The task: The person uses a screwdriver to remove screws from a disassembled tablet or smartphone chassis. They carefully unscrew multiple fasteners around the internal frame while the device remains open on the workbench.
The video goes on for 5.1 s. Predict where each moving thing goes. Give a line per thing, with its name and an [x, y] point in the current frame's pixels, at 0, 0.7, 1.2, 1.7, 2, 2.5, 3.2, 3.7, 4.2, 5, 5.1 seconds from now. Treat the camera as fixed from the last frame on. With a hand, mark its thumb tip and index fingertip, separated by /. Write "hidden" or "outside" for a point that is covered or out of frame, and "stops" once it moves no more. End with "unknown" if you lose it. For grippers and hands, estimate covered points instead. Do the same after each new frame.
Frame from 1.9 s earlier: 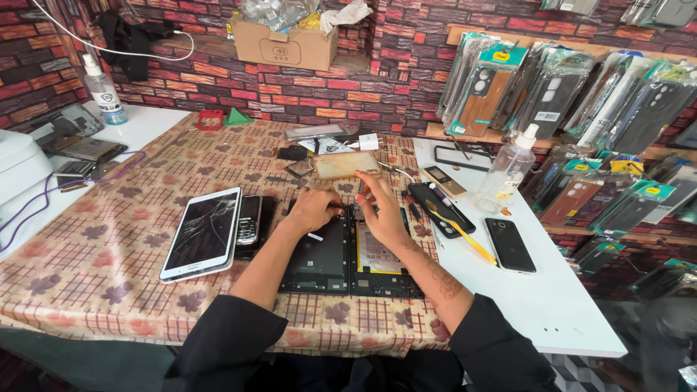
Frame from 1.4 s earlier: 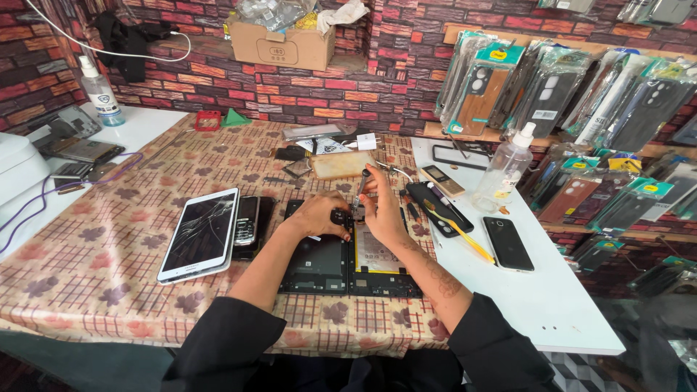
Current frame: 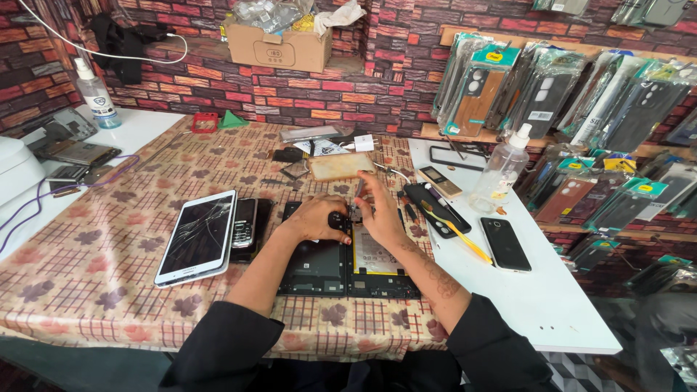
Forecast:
left hand: [346, 246]/[343, 218] [348, 246]/[344, 215] [347, 243]/[342, 217] [344, 219]/[346, 214] [344, 217]/[349, 213] [341, 219]/[351, 205] [326, 213]/[331, 198] [326, 215]/[331, 206] [325, 214]/[333, 203] [353, 243]/[343, 204] [353, 243]/[344, 203]
right hand: [357, 198]/[359, 172] [353, 201]/[354, 174] [358, 201]/[358, 172] [365, 198]/[362, 173] [373, 193]/[372, 167] [366, 196]/[368, 170] [359, 195]/[361, 168] [360, 197]/[357, 171] [363, 192]/[371, 172] [354, 193]/[367, 171] [355, 193]/[363, 172]

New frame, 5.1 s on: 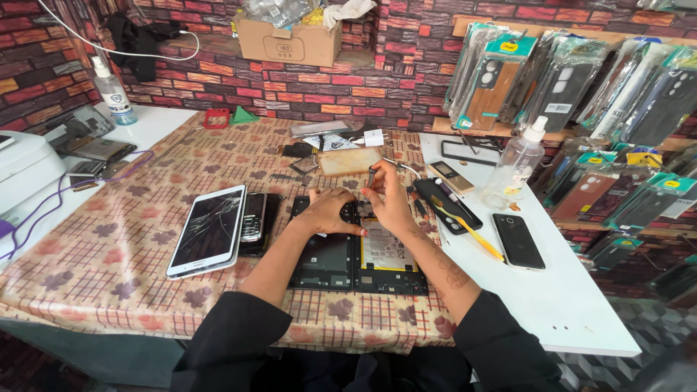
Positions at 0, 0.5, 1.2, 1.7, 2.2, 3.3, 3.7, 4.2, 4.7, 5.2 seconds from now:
left hand: [363, 239]/[354, 199] [364, 240]/[354, 199] [365, 239]/[357, 202] [364, 237]/[357, 203] [352, 254]/[356, 201] [351, 251]/[353, 199] [351, 247]/[354, 197] [357, 248]/[362, 197] [362, 244]/[360, 205] [362, 239]/[360, 205]
right hand: [365, 188]/[374, 168] [347, 188]/[355, 167] [374, 190]/[385, 164] [372, 192]/[380, 162] [368, 194]/[378, 165] [372, 185]/[378, 162] [364, 191]/[374, 164] [366, 191]/[369, 163] [373, 192]/[376, 161] [374, 193]/[377, 161]

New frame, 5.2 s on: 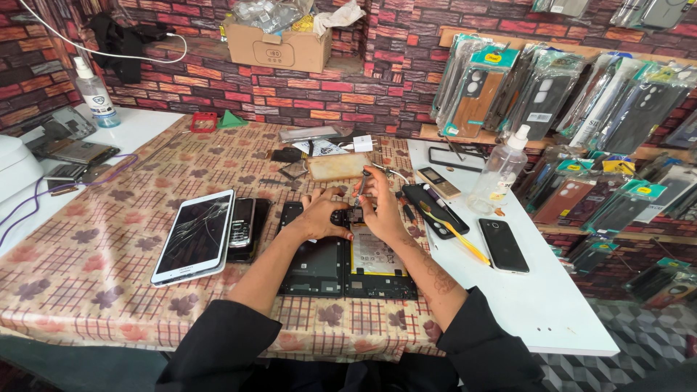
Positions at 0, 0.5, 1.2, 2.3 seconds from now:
small precision screwdriver: [362, 187] [363, 187] [375, 181] [373, 184]
left hand: [351, 243]/[348, 210] [352, 243]/[349, 210] [345, 213]/[351, 212] [327, 212]/[333, 209]
right hand: [362, 198]/[366, 166] [362, 197]/[366, 167] [374, 190]/[383, 160] [371, 191]/[378, 164]

